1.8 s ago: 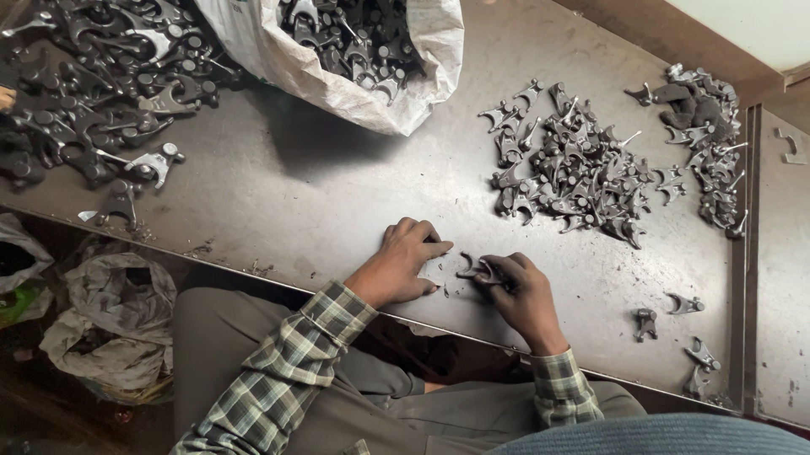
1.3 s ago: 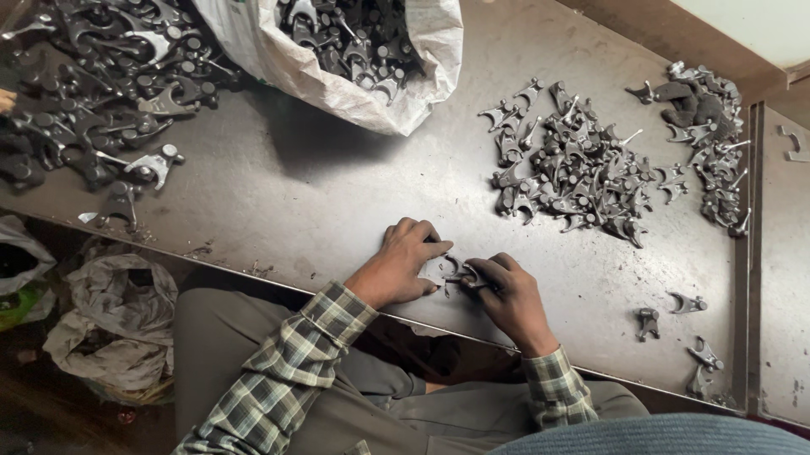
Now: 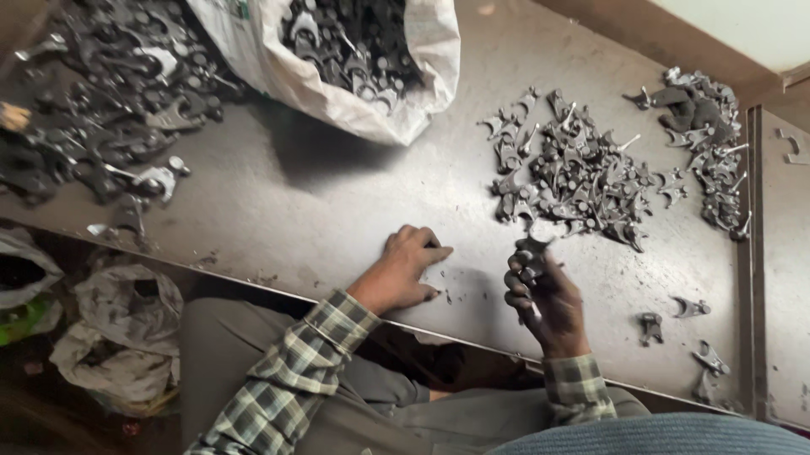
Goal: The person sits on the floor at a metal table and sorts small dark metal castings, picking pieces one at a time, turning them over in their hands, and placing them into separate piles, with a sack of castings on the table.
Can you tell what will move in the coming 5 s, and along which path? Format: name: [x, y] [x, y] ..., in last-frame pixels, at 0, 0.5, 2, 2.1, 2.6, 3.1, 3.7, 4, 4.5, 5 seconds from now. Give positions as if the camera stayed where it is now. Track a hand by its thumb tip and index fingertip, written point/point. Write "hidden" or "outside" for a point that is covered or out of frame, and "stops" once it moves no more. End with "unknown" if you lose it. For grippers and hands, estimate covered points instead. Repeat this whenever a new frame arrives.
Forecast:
bunch of dark forked castings: hidden hidden [499, 278] [499, 290] [473, 285] [459, 285] [498, 288] [474, 288] [475, 289] [489, 267]

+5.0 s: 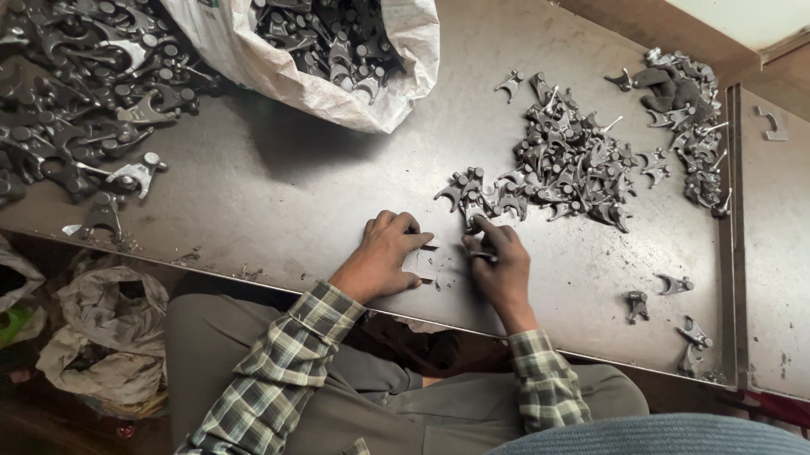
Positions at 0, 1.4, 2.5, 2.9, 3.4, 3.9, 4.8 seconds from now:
bunch of dark forked castings: [480, 249] [466, 272] [501, 211] [505, 263] [465, 270] [461, 267] [475, 221]
right hand: [474, 242]/[482, 230] [457, 274]/[460, 254] [491, 205]/[506, 199] [488, 262]/[499, 245] [458, 271]/[459, 252] [454, 273]/[456, 251] [465, 221]/[469, 202]

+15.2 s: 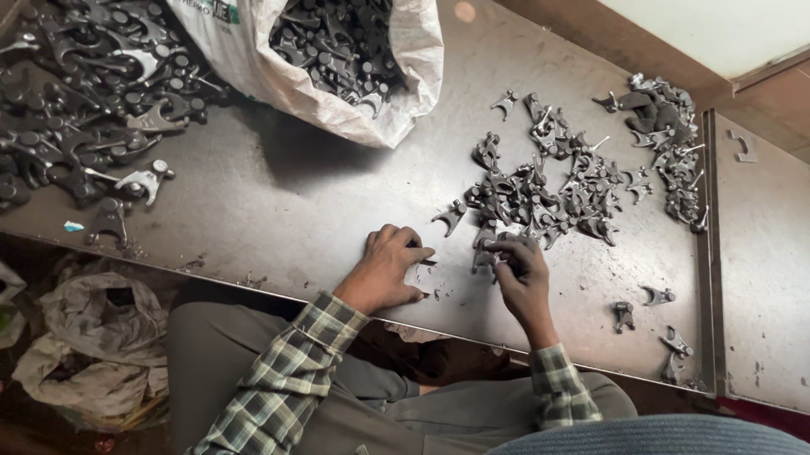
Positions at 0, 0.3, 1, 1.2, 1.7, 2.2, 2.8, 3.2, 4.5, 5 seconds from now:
bunch of dark forked castings: [494, 259] [491, 270] [449, 280] [455, 278] [512, 253] [488, 287] [457, 282] [453, 281] [469, 288] [453, 284]
right hand: [495, 265]/[484, 247] [498, 275]/[482, 255] [446, 289]/[449, 269] [459, 290]/[462, 265] [525, 265]/[506, 238] [483, 296]/[487, 275] [461, 291]/[457, 265] [452, 290]/[458, 268] [459, 293]/[468, 271] [448, 291]/[452, 268]

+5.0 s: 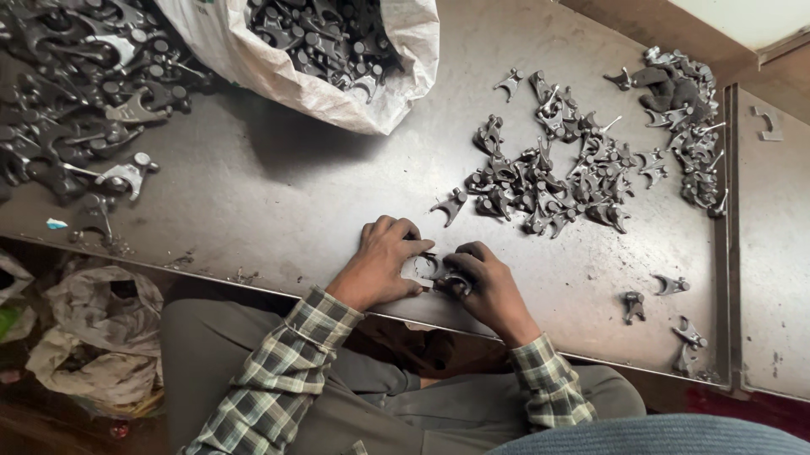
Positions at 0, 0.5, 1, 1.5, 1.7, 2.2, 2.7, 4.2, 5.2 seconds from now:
bunch of dark forked castings: [451, 277] [513, 257] [463, 210] [482, 279] [474, 283] [454, 276] [506, 184] hidden hidden
forked metal casting: [451, 205] [451, 205] [447, 202] [463, 270] [453, 276] [438, 268] hidden hidden hidden
forked metal casting: hidden hidden hidden hidden hidden hidden hidden [473, 262] [453, 284]
right hand: [446, 284]/[449, 260] [503, 271]/[504, 247] [468, 218]/[452, 187] [470, 278]/[474, 257] [462, 284]/[460, 262] [456, 283]/[449, 257] [483, 195]/[491, 171] [463, 275]/[472, 264] [464, 294]/[461, 281]

